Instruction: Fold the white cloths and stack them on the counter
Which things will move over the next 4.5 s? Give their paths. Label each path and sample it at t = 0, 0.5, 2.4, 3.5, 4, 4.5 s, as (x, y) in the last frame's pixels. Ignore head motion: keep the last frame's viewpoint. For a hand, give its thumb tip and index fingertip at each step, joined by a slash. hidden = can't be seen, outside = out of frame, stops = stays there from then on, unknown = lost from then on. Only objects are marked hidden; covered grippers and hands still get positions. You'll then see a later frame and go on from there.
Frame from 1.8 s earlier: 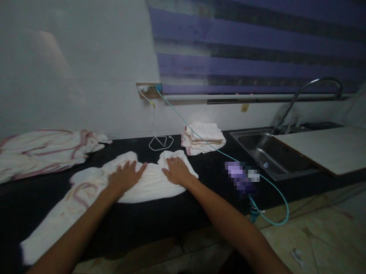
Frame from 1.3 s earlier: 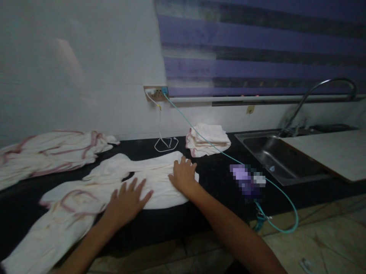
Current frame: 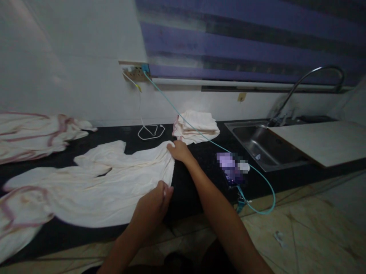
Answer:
white trouser-shaped cloth: (109, 190) (103, 191) (131, 190) (119, 196) (121, 187) (114, 193)
left hand: (169, 190)/(166, 196) (163, 193)/(156, 198) (219, 209)/(224, 196) unknown
right hand: (168, 145)/(171, 151) (172, 143)/(169, 138) (200, 139)/(199, 135) (187, 148)/(191, 141) (191, 149)/(193, 142) (190, 149)/(192, 141)

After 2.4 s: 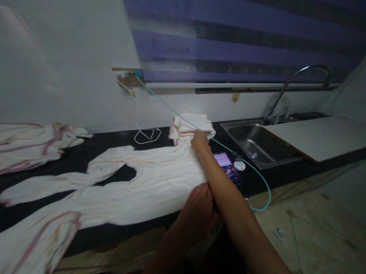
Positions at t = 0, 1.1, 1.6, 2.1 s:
white trouser-shaped cloth: (129, 194) (118, 201) (120, 192) (112, 199)
right hand: (196, 141)/(195, 136) (184, 150)/(187, 143) (188, 151)/(190, 144) (187, 150)/(189, 143)

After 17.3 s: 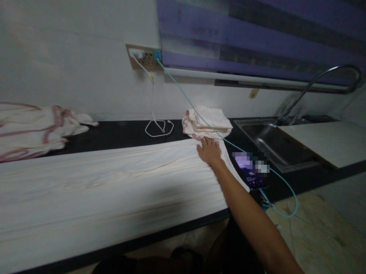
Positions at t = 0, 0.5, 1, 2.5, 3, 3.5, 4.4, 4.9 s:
white trouser-shaped cloth: (109, 198) (109, 198) (109, 198) (124, 179) (127, 179) (127, 188) (125, 200) (127, 200)
right hand: (199, 146)/(202, 139) (199, 146)/(201, 138) (207, 140)/(207, 133) (206, 169)/(216, 158) (210, 178)/(220, 164) (225, 201)/(222, 188) (232, 216)/(229, 207) (243, 217)/(238, 214)

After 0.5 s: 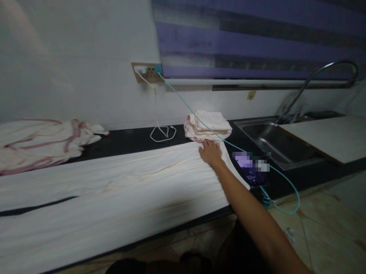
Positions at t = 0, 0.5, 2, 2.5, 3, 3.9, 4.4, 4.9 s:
white trouser-shaped cloth: (114, 202) (114, 202) (133, 181) (136, 180) (136, 189) (134, 200) stops
right hand: (200, 148)/(203, 141) (206, 142)/(206, 135) (207, 170)/(217, 159) (212, 177)/(221, 165) (226, 199)/(223, 187) (233, 213)/(230, 204) (244, 214)/(240, 211) (245, 212)/(241, 209)

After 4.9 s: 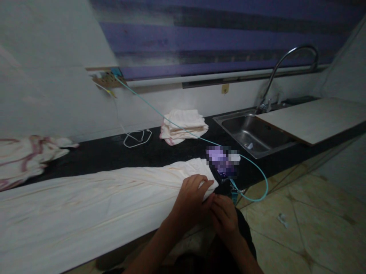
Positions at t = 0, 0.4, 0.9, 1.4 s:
white trouser-shaped cloth: (91, 213) (78, 220) (63, 230) (66, 229)
left hand: (210, 195)/(213, 184) (182, 190)/(186, 181) (183, 196)/(188, 191) (180, 203)/(175, 207)
right hand: (213, 209)/(208, 206) (213, 208)/(208, 206) (183, 167)/(181, 158) (182, 150)/(179, 150)

